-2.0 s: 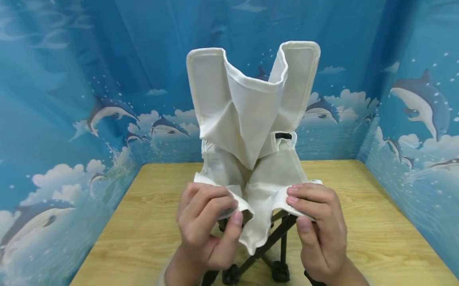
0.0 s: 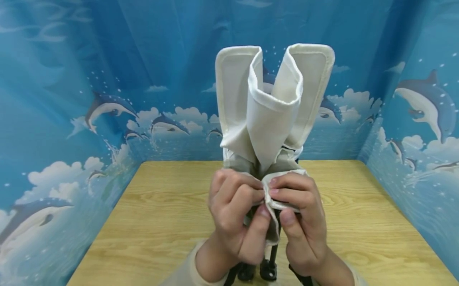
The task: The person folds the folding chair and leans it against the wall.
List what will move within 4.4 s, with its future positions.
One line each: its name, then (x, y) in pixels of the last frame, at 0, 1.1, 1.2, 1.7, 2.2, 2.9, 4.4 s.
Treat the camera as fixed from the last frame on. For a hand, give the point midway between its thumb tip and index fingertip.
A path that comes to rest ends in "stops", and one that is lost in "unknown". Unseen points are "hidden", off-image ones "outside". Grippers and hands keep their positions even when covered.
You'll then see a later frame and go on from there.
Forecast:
left hand: (263, 204) (259, 216) (257, 218) (257, 228) (253, 234) (248, 233) (246, 243)
right hand: (280, 201) (291, 213) (293, 216) (294, 227) unknown

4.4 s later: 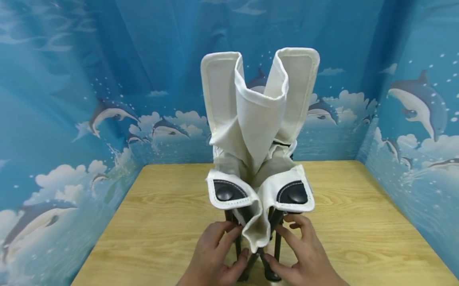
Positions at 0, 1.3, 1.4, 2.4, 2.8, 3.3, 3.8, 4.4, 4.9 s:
left hand: (242, 239) (241, 242) (241, 242) (244, 260) (241, 268) (242, 276) stops
right hand: (269, 242) (262, 257) (262, 259) (270, 275) (271, 276) stops

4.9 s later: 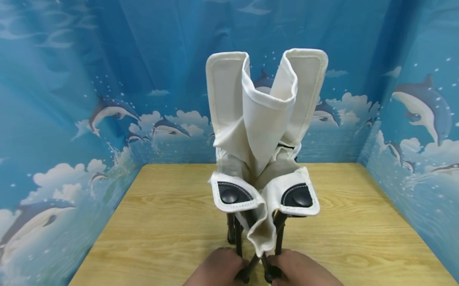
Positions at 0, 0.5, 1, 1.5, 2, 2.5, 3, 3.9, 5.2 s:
white folding chair with black legs: (260, 175) (260, 173) (260, 171) (260, 170) (260, 169) (260, 168) (260, 168) (261, 165) (261, 160)
left hand: (239, 279) (239, 277) (239, 275) (239, 273) (239, 272) (239, 270) (239, 270) (240, 268) (241, 261)
right hand: (271, 282) (271, 280) (270, 278) (270, 275) (269, 274) (269, 273) (268, 272) (269, 270) (269, 264)

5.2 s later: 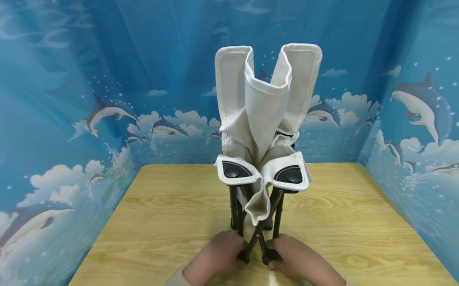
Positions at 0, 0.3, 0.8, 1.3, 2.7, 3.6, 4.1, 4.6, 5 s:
left hand: (240, 263) (241, 261) (240, 260) (241, 258) (241, 255) (241, 252) stops
right hand: (268, 265) (268, 264) (268, 262) (268, 260) (269, 256) (267, 255) (267, 254) stops

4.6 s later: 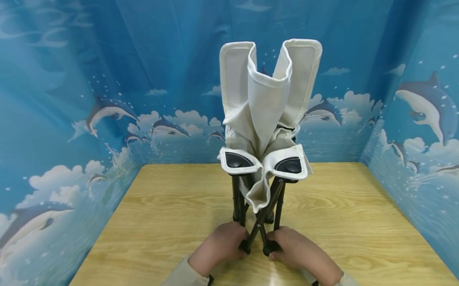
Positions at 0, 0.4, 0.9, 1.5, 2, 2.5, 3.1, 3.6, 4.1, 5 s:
white folding chair with black legs: (262, 154) (262, 153) (262, 151) (262, 149) (262, 148) (262, 147) (262, 144) (261, 143) (261, 140) (261, 138)
left hand: (242, 254) (242, 252) (243, 250) (243, 247) (242, 244) (243, 243) (243, 239) (242, 237) (243, 233) (242, 229)
right hand: (267, 255) (267, 252) (267, 251) (266, 247) (266, 245) (266, 243) (266, 240) (266, 234) (265, 232) (264, 229)

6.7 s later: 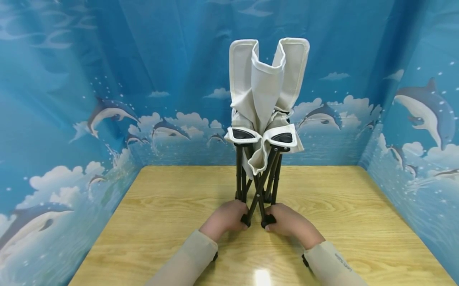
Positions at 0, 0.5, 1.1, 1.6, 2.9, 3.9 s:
left hand: (244, 225) (244, 224) (245, 222) (245, 221) (246, 219) (246, 216)
right hand: (264, 225) (264, 224) (264, 222) (263, 220) (263, 217) (263, 215)

